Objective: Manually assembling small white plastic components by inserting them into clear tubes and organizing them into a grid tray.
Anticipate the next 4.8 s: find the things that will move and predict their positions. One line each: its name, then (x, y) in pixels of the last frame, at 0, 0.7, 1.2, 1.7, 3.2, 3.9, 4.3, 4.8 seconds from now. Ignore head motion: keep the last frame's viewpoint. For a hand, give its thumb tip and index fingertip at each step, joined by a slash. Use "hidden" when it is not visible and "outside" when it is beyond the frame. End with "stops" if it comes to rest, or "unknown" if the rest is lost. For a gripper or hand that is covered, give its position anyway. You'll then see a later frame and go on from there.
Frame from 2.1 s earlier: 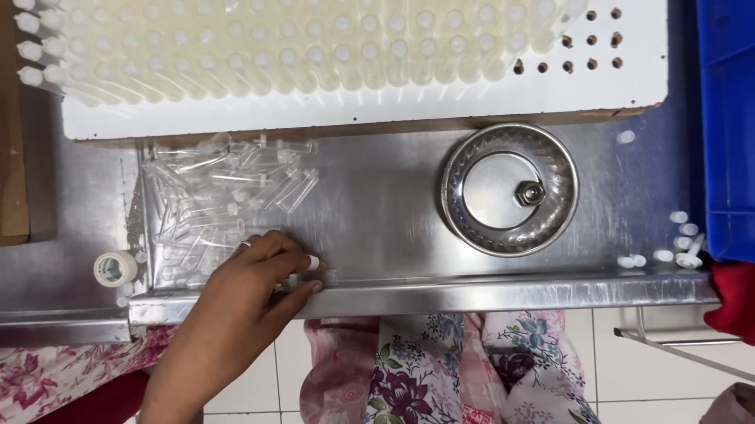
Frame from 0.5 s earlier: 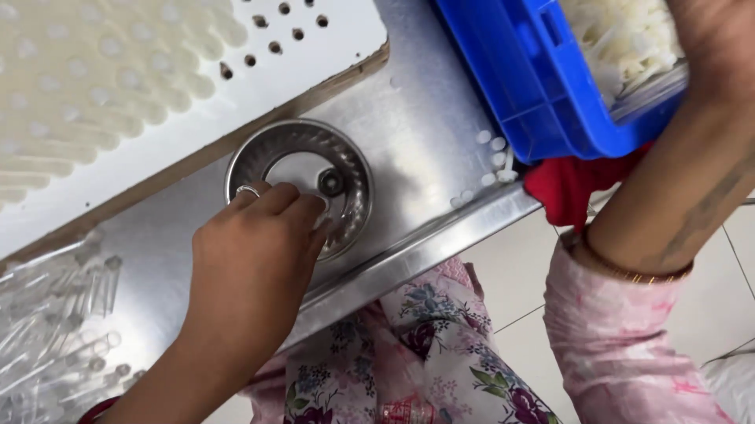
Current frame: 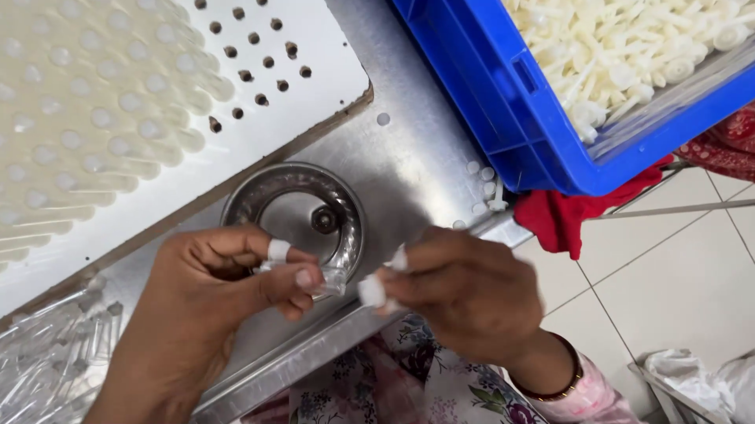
clear plastic tube: (309, 277) (230, 112) (263, 61) hidden hidden hidden hidden hidden
clear plastic tube: hidden hidden hidden (40, 325) (283, 316) (287, 294) hidden hidden
bunch of white plastic plungers: (398, 261) (437, 187) (449, 206) (447, 204) (375, 322) (407, 242) (411, 189) (471, 186)
white plastic plunger: hidden hidden hidden hidden (353, 330) (334, 261) hidden hidden
left hand: (302, 276)/(307, 269) (208, 121)/(206, 107) (15, 308)/outside (61, 332)/(14, 292) (274, 323)/(276, 288) (309, 280)/(294, 249) (176, 117)/(190, 102) outside
right hand: (385, 291)/(392, 283) (435, 180)/(430, 151) (456, 165)/(452, 159) (460, 167)/(436, 166) (373, 321)/(377, 316) (365, 260)/(349, 240) (427, 196)/(415, 155) (493, 164)/(472, 186)

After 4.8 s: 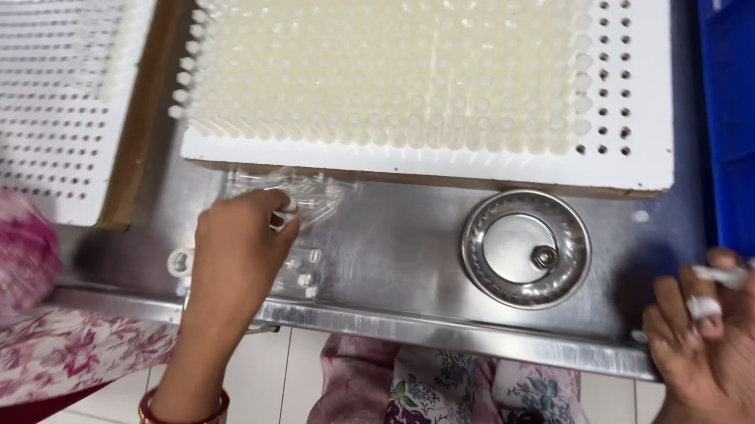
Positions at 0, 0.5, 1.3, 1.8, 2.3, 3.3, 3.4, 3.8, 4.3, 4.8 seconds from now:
clear plastic tube: hidden (316, 222) (447, 256) (550, 284) (531, 302) outside outside hidden hidden hidden
clear plastic tube: hidden hidden hidden hidden hidden hidden hidden hidden (287, 222) (451, 256)
bunch of white plastic plungers: (714, 283) (713, 246) (722, 280) (669, 373) (660, 370) (624, 300) (642, 294) (661, 267) (651, 266) (675, 247)
white plastic plunger: hidden hidden (691, 241) (616, 323) (596, 322) hidden hidden hidden hidden hidden
left hand: (299, 217)/(288, 206) (313, 241)/(312, 214) (547, 278)/(576, 265) (552, 296)/(552, 277) (528, 306)/(531, 292) outside outside outside (294, 221)/(292, 208) (468, 264)/(470, 245)
right hand: (749, 273)/(719, 282) (737, 232)/(736, 181) (714, 256)/(720, 252) (630, 333)/(649, 324) (636, 337)/(628, 322) (606, 284)/(607, 275) (630, 290)/(633, 273) (660, 262)/(633, 249) (639, 255)/(641, 268) (663, 248)/(663, 230)

